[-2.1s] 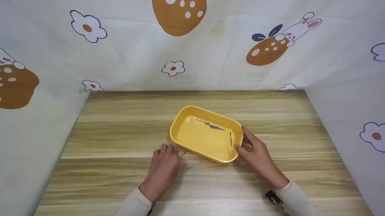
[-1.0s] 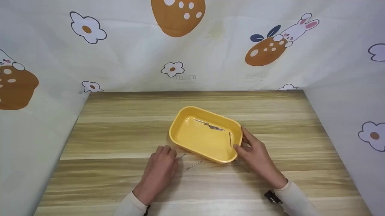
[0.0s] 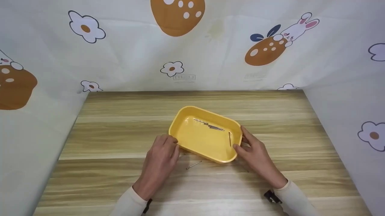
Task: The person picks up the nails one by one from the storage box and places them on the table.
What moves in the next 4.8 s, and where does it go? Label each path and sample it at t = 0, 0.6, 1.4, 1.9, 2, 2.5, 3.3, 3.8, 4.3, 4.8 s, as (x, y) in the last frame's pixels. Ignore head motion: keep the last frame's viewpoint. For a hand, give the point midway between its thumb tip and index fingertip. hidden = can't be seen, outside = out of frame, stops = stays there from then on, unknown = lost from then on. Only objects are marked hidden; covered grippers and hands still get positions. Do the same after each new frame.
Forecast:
left hand: (175, 147) (178, 146) (186, 143) (192, 141) (193, 141) (199, 138) (200, 134) (203, 131) (204, 132) (206, 132)

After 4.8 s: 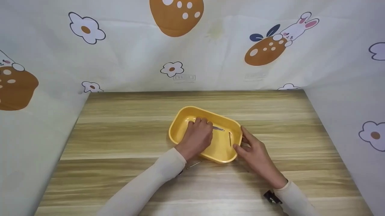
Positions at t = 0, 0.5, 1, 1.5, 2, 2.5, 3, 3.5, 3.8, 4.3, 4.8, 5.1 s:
thin silver metal nail: (217, 129) (217, 129) (217, 129) (217, 129) (218, 132) (217, 136) (217, 137) (218, 134) (218, 135) (216, 135) (212, 135) (209, 136)
left hand: (206, 132) (207, 132) (208, 134) (208, 134) (207, 136) (208, 136) (210, 136) (208, 137) (208, 137) (205, 137) (199, 137) (197, 137)

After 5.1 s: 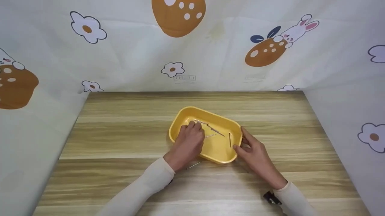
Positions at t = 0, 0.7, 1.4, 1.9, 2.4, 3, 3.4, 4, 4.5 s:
thin silver metal nail: (209, 136) (203, 138) (195, 140) (189, 141) (183, 143) (172, 147) (171, 155) (176, 161) (179, 165)
left hand: (197, 138) (191, 140) (182, 142) (178, 144) (171, 146) (161, 153) (160, 159) (166, 166) (167, 168)

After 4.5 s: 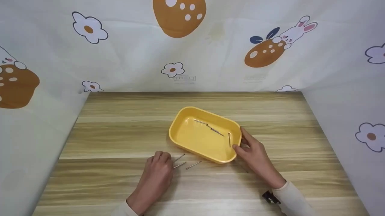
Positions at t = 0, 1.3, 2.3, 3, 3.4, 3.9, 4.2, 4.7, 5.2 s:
left hand: (167, 168) (171, 169) (177, 158) (180, 154) (183, 153) (187, 150) (190, 148) (193, 146) (193, 143)

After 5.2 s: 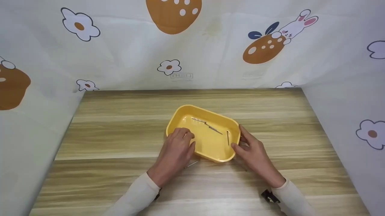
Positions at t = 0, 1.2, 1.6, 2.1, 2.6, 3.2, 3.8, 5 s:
left hand: (191, 142) (194, 135) (195, 132) (200, 130) stops

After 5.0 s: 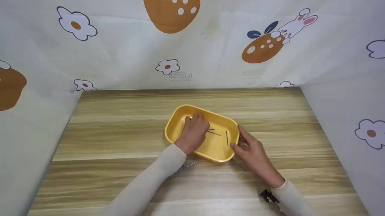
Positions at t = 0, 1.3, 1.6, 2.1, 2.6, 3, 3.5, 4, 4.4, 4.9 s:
thin silver metal nail: (209, 130) (205, 132) (203, 134) (200, 137) (200, 145) (198, 151) (196, 158) (195, 163) (196, 167) (197, 169)
left hand: (200, 129) (193, 134) (190, 136) (188, 140) (187, 147) (185, 153) (183, 157) (185, 164) (183, 169) (183, 171)

